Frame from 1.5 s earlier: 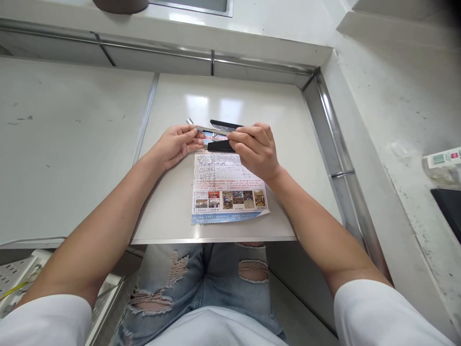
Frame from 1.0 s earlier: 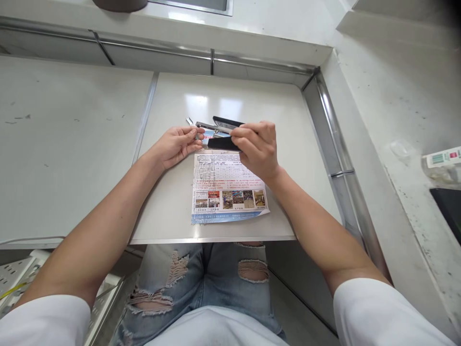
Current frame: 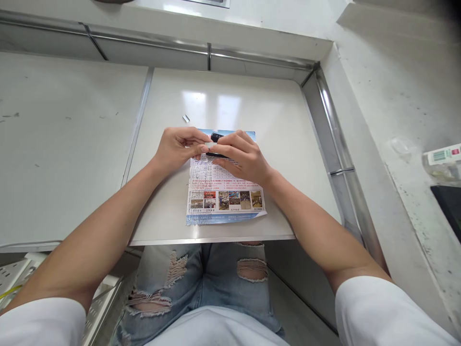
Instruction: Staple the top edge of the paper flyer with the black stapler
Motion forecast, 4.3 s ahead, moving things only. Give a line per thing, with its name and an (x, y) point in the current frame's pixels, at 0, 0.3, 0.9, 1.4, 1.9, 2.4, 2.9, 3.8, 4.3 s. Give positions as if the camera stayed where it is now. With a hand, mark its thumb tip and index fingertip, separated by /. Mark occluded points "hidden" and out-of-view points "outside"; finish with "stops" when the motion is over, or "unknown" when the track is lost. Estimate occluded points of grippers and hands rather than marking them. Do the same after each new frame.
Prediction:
black stapler with orange button: (220, 144) (219, 142) (229, 146) stops
small strip of staples: (186, 118) (186, 118) (186, 118) (179, 125) hidden hidden hidden hidden hidden
small strip of staples: hidden (212, 151) (268, 126) (263, 124) (263, 122) (263, 121) stops
left hand: (213, 149)/(211, 143) (217, 151)/(210, 149) (193, 129)/(188, 114) (186, 129)/(190, 127) (186, 132)/(187, 124) (189, 122)/(186, 123) (206, 143)/(207, 142) (208, 148)/(207, 147) (207, 150)/(208, 150)
right hand: (214, 161)/(207, 152) (220, 152)/(211, 151) (272, 121)/(269, 123) (265, 117)/(265, 126) (259, 119)/(258, 125) (243, 127)/(240, 131) (226, 151)/(217, 133) stops

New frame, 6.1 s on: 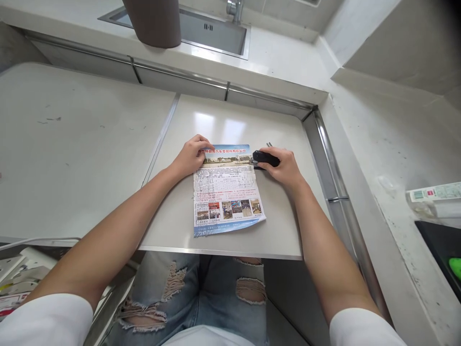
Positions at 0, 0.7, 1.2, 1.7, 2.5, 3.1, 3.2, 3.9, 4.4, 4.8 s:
black stapler with orange button: (265, 160) (253, 160) (261, 158) (250, 153) (226, 171) (224, 171) (225, 170) (261, 172) stops
printed paper flyer: (227, 187) (227, 187) (227, 187) (227, 187) (227, 187) (227, 187) (222, 193) (258, 191) stops
left hand: (203, 154)/(215, 152) (203, 154)/(216, 152) (209, 153)/(215, 151) (212, 156)/(217, 151) (201, 143)/(206, 143) (199, 146)/(205, 145) (199, 147)/(205, 145) (199, 148)/(204, 145) (199, 148)/(205, 145) (202, 149)/(210, 146)
right hand: (258, 163)/(256, 152) (255, 162)/(247, 159) (262, 164)/(254, 154) (252, 162)/(253, 155) (276, 140)/(284, 157) (225, 179)/(223, 166) (228, 179)/(225, 169) unknown

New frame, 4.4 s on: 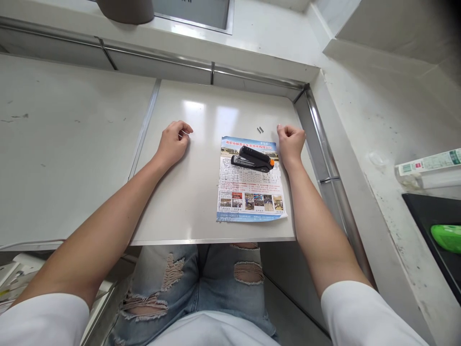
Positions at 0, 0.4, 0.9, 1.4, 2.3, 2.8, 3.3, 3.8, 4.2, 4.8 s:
black stapler with orange button: (253, 159) (253, 159) (253, 159) (253, 159) (253, 159) (253, 159) (199, 160) (225, 155) stops
printed paper flyer: (251, 179) (251, 180) (213, 184) (185, 183) (183, 183) (183, 183) (193, 185) (222, 178) stops
left hand: (186, 139)/(192, 135) (189, 139)/(197, 135) (157, 103)/(158, 109) (136, 98)/(139, 114) (145, 102)/(144, 119) (151, 104)/(145, 119) (176, 124)/(171, 126) (207, 163)/(209, 154) (208, 163)/(205, 156) (208, 163)/(205, 155)
right hand: (278, 122)/(284, 139) (250, 142)/(249, 131) (217, 145)/(209, 130) (198, 132)/(196, 125) (262, 136)/(265, 147) (206, 150)/(203, 139) (200, 164)/(187, 151) (227, 164)/(223, 155) (240, 156)/(228, 149) (237, 161)/(227, 150)

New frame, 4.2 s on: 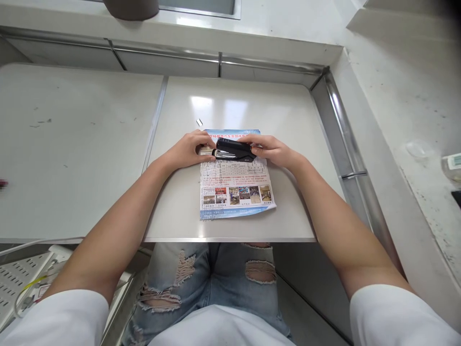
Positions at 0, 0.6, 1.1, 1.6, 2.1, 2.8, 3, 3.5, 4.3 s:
black stapler with orange button: (234, 150) (233, 150) (228, 138) (225, 136) (234, 146) (227, 143) (227, 143) (236, 151) (236, 151)
left hand: (217, 159)/(214, 152) (217, 159)/(213, 151) (211, 130)/(211, 130) (208, 123)/(209, 131) (202, 117)/(209, 121) (216, 170)/(220, 159) (216, 159)/(219, 150) (206, 133)/(204, 115) (197, 131)/(199, 131)
right hand: (250, 151)/(237, 143) (248, 156)/(236, 145) (233, 148)/(225, 137) (227, 155)/(221, 144) (233, 153)/(235, 142) (217, 170)/(210, 161) (224, 155)/(220, 150) (271, 124)/(273, 125) (257, 121)/(253, 131)

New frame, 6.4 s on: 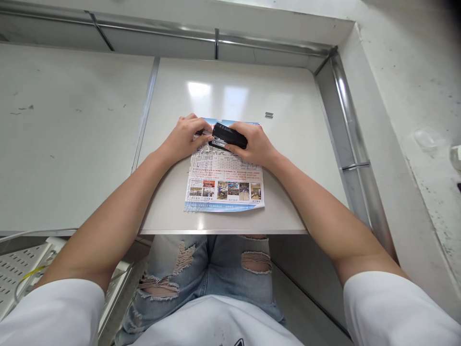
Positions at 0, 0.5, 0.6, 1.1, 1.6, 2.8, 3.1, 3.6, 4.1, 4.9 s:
black stapler with orange button: (229, 137) (230, 138) (234, 137) (229, 146) (290, 129) (253, 151) (263, 152) (220, 140) (254, 155) (254, 156)
printed paper flyer: (226, 166) (226, 166) (226, 166) (226, 166) (226, 166) (226, 166) (226, 166) (215, 171) (251, 178) (250, 177)
left hand: (211, 138)/(210, 136) (213, 140)/(215, 141) (212, 141)/(215, 142) (215, 149)/(212, 137) (209, 140)/(210, 129) (206, 137)/(207, 126) (206, 137)/(207, 126) (160, 103)/(175, 124) (154, 124)/(134, 129) (191, 172)/(167, 149)
right hand: (222, 148)/(225, 137) (224, 147)/(226, 137) (227, 145)/(229, 133) (227, 155)/(224, 137) (284, 132)/(289, 120) (265, 160)/(247, 153) (277, 162)/(262, 142) (231, 155)/(223, 137) (258, 149)/(269, 141) (280, 159)/(291, 161)

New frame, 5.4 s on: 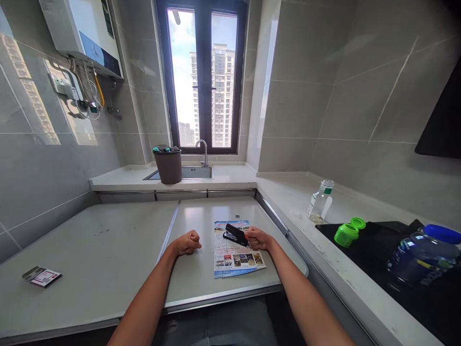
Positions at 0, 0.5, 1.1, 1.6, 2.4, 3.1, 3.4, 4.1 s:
black stapler with orange button: (236, 235) (235, 235) (187, 242) (187, 242) (187, 242) (187, 242) (187, 242) (194, 242)
printed paper flyer: (237, 249) (237, 249) (237, 249) (226, 251) (183, 257) (183, 257) (183, 257) (186, 261)
left hand: (201, 249)/(188, 239) (200, 249)/(188, 239) (201, 249)/(189, 240) (198, 238)/(182, 235) (171, 232)/(159, 238) (172, 232)/(160, 238) stops
right hand: (245, 234)/(255, 236) (245, 236)/(254, 237) (245, 218)/(251, 223) (228, 224)/(227, 217) unknown

